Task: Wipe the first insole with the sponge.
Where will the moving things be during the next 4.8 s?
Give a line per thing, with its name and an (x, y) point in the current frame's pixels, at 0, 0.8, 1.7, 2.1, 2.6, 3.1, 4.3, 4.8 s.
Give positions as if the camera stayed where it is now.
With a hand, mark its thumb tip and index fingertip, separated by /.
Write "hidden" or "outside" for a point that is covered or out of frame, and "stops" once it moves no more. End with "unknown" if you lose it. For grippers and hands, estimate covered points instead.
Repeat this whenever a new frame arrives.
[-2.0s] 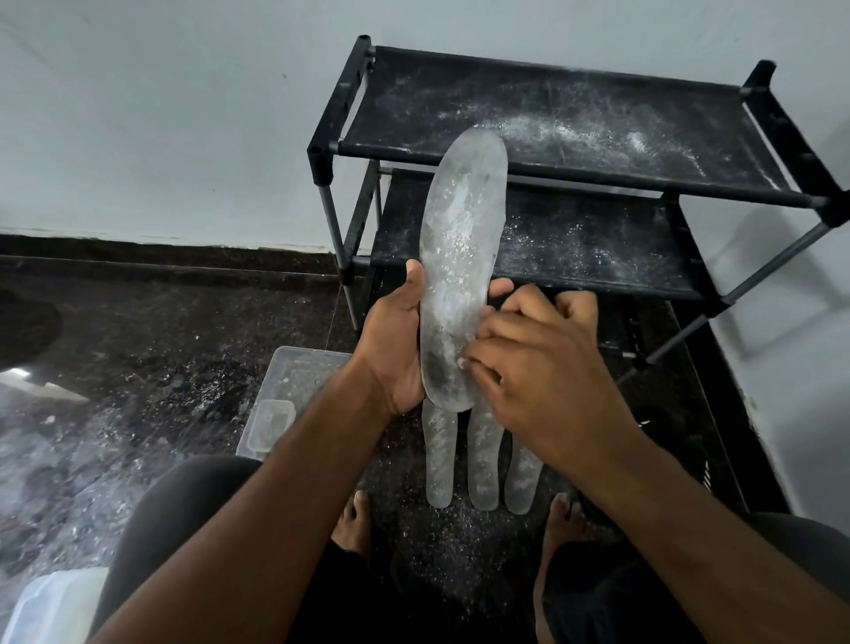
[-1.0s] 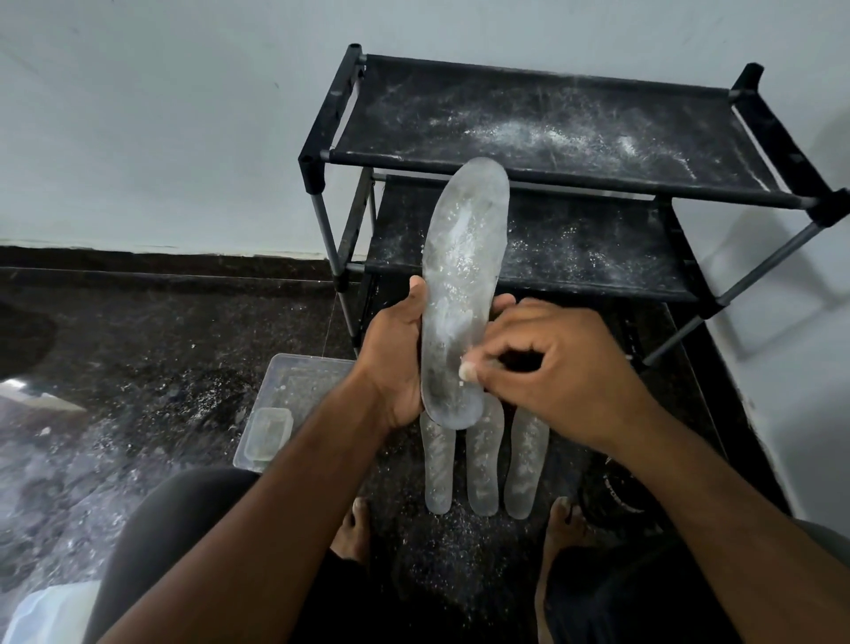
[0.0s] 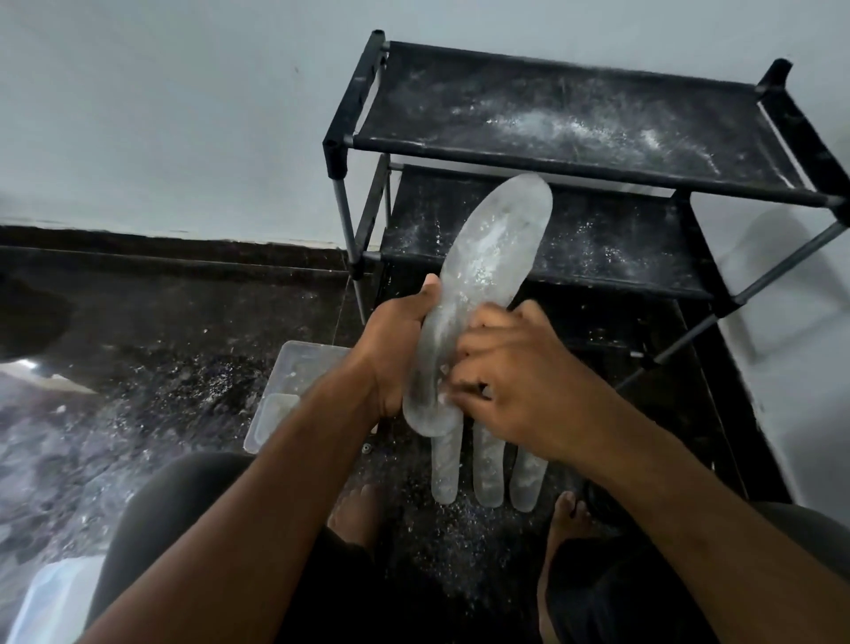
dusty grey insole: (466, 297) (463, 288) (476, 291) (473, 289) (454, 276) (430, 258) (450, 268) (446, 262)
small off-white sponge scrap: (444, 396) (437, 359) (425, 365) (426, 367) (408, 391) (448, 343) (413, 378) (407, 400)
left hand: (438, 280)/(481, 312) (426, 267)/(490, 299) (449, 278)/(510, 309) (446, 274)/(512, 304) (425, 262)/(510, 293) (396, 247)/(491, 281) (418, 251)/(510, 292) (413, 254)/(501, 291)
right hand: (432, 398)/(446, 400) (445, 372)/(432, 373) (435, 357)/(423, 360) (423, 361)/(415, 371) (418, 387)/(405, 393) (454, 344)/(447, 331) (418, 374)/(411, 369) (413, 387)/(419, 392)

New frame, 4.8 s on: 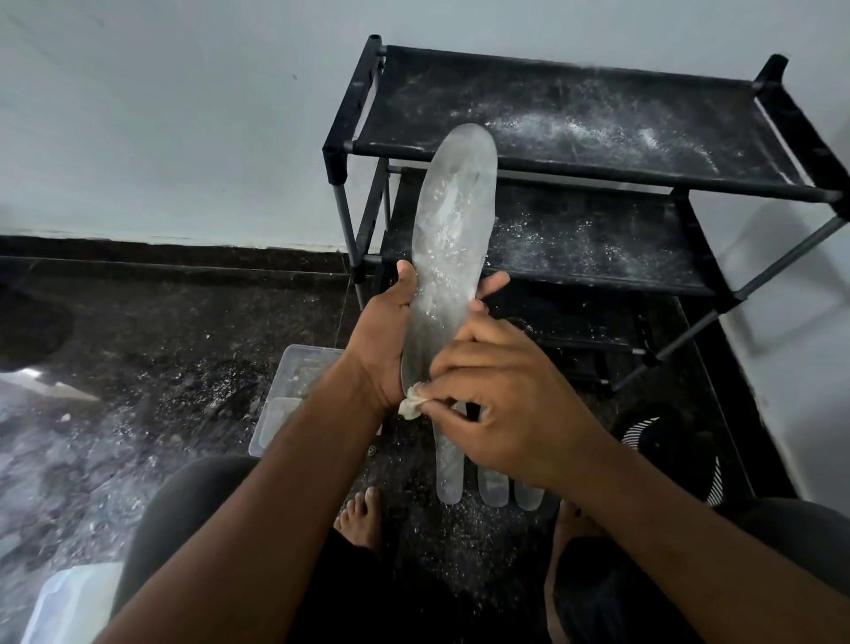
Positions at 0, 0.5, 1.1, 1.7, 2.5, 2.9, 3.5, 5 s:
dusty grey insole: (448, 266) (455, 267) (475, 302) (468, 317) (480, 316) (483, 318) (488, 318) (473, 303)
small off-white sponge scrap: (412, 404) (446, 398) (458, 341) (445, 389) (452, 329) (451, 330) (457, 321) (438, 361)
left hand: (414, 258)/(503, 293) (422, 257)/(505, 297) (447, 276)/(489, 307) (452, 283)/(492, 312) (470, 291)/(506, 314) (479, 293)/(508, 320) (466, 275)/(523, 319) (454, 273)/(504, 306)
right hand: (418, 391)/(424, 396) (449, 388)/(471, 398) (459, 344)/(465, 343) (445, 385)/(465, 392) (455, 325)/(477, 337) (452, 330)/(468, 336) (456, 318)/(472, 325) (444, 358)/(465, 366)

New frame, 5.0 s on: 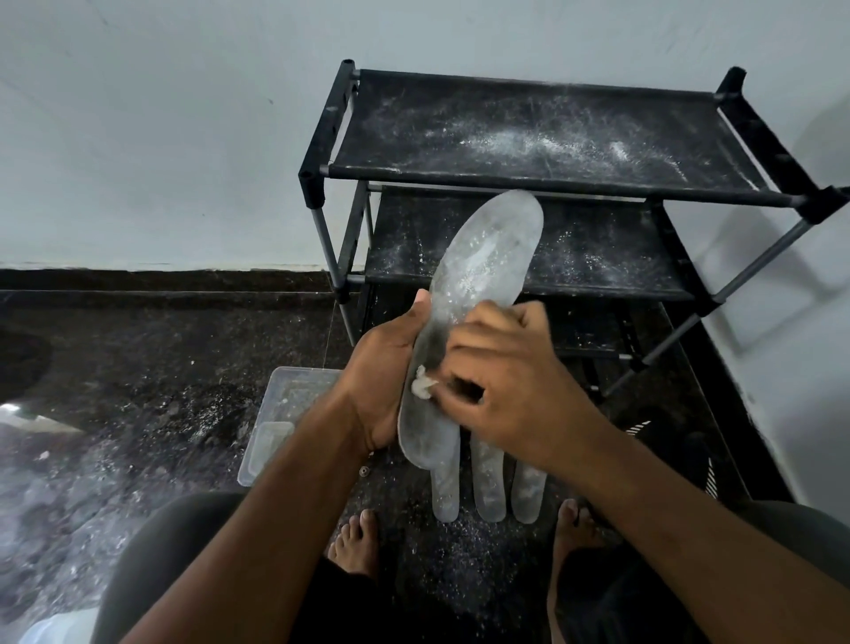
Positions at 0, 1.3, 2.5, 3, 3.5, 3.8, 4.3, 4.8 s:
dusty grey insole: (456, 321) (468, 324) (435, 290) (415, 286) (402, 286) (402, 286) (420, 288) (452, 297)
small off-white sponge scrap: (422, 384) (408, 410) (419, 368) (375, 398) (395, 408) (405, 407) (414, 385) (443, 354)
left hand: (434, 293)/(487, 323) (448, 303)/(509, 325) (400, 271)/(482, 305) (386, 276)/(473, 295) (371, 273)/(462, 293) (371, 272)/(462, 293) (378, 277)/(461, 293) (407, 280)/(474, 304)
right hand: (428, 381)/(450, 388) (404, 407)/(408, 404) (432, 369)/(422, 343) (384, 417)/(373, 411) (398, 420)/(397, 424) (415, 413)/(400, 410) (422, 393)/(412, 388) (444, 350)/(443, 347)

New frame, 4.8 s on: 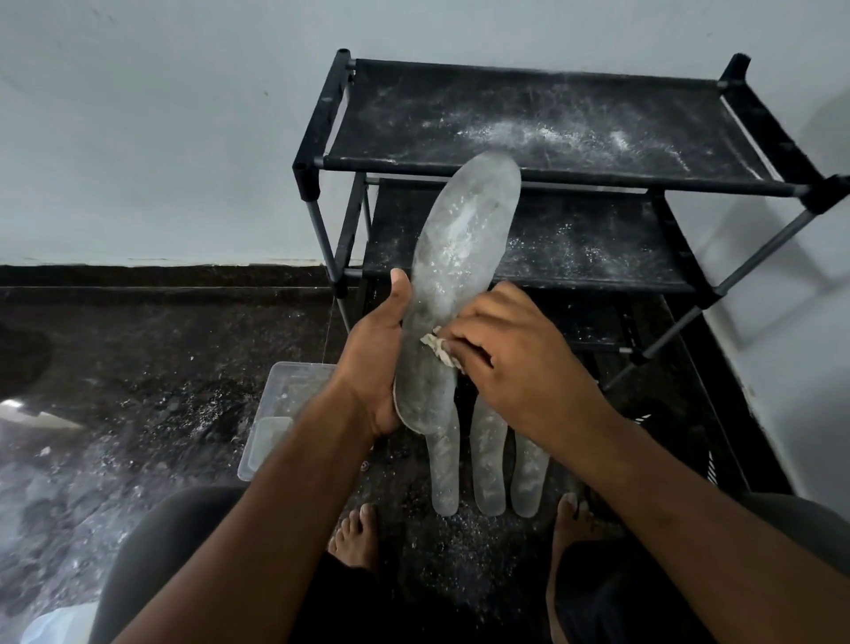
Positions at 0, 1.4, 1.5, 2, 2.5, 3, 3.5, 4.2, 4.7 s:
dusty grey insole: (449, 289) (420, 286) (434, 284) (415, 287) (413, 286) (412, 283) (407, 283) (418, 287) (422, 291)
small off-white sponge scrap: (440, 348) (419, 376) (429, 350) (418, 390) (403, 398) (421, 393) (405, 385) (416, 366) (419, 370)
left hand: (403, 273)/(471, 297) (380, 272)/(453, 291) (392, 271)/(470, 300) (374, 275)/(444, 283) (373, 272)/(443, 280) (373, 272)/(448, 281) (370, 272)/(445, 280) (379, 274)/(464, 291) (381, 276)/(454, 290)
right hand: (440, 343)/(440, 340) (424, 384)/(428, 388) (431, 357)/(438, 368) (421, 401)/(423, 402) (407, 411)/(407, 412) (426, 407)/(430, 412) (411, 396)/(411, 395) (420, 382)/(418, 382) (426, 379)/(423, 375)

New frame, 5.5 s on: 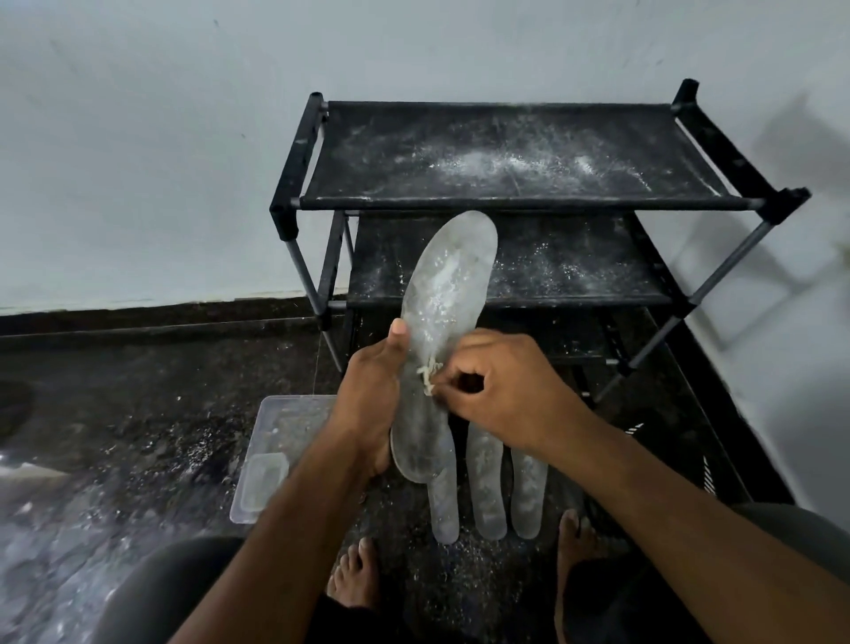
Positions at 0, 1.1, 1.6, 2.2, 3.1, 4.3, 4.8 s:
dusty grey insole: (436, 343) (426, 333) (404, 328) (399, 327) (454, 354) (463, 382) (450, 380)
small off-white sponge scrap: (429, 376) (431, 372) (413, 403) (411, 421) (441, 366) (467, 324) (439, 363)
left hand: (396, 318)/(438, 342) (393, 322)/(438, 341) (372, 318)/(432, 330) (363, 318)/(418, 327) (421, 331)/(459, 349) (445, 341)/(489, 361) (441, 339)/(478, 371)
right hand: (430, 388)/(439, 392) (433, 389)/(440, 394) (418, 416)/(423, 418) (416, 432)/(421, 431) (448, 376)/(450, 379) (470, 339)/(469, 337) (443, 383)/(444, 383)

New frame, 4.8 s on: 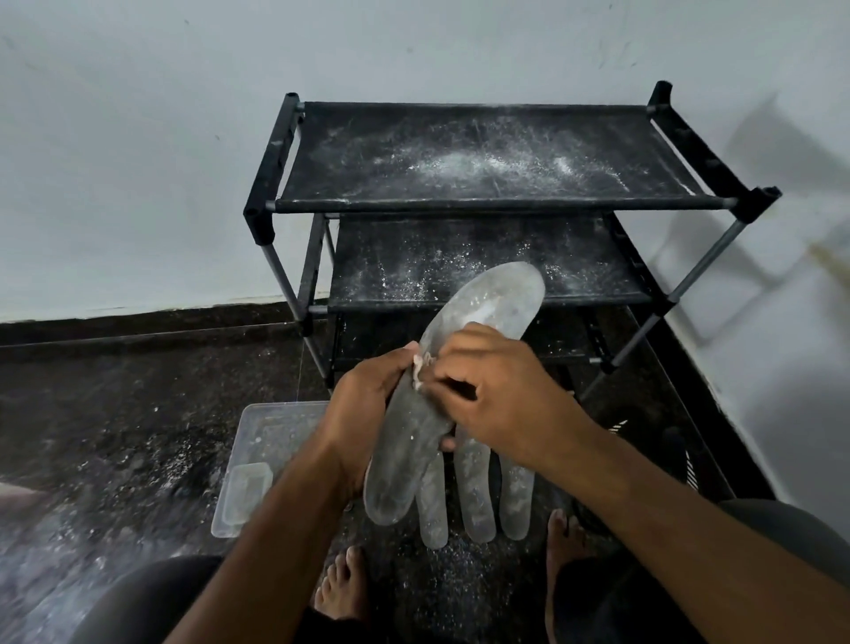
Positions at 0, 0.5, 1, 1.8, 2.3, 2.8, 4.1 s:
dusty grey insole: (433, 385) (440, 378) (440, 383) (436, 390) (438, 383) (436, 379) (423, 360)
small off-white sponge scrap: (421, 368) (446, 341) (442, 347) (424, 352) (423, 356) (396, 397) (423, 386)
left hand: (423, 343)/(461, 375) (417, 338)/(461, 361) (416, 343)/(459, 367) (422, 357)/(467, 384) (419, 351)/(461, 379) (410, 351)/(433, 377) (389, 321)/(433, 347)
right hand: (425, 388)/(427, 389) (446, 354)/(450, 358) (448, 362)/(444, 356) (429, 362)/(423, 346) (425, 360)/(422, 353) (415, 411)/(401, 404) (430, 387)/(420, 377)

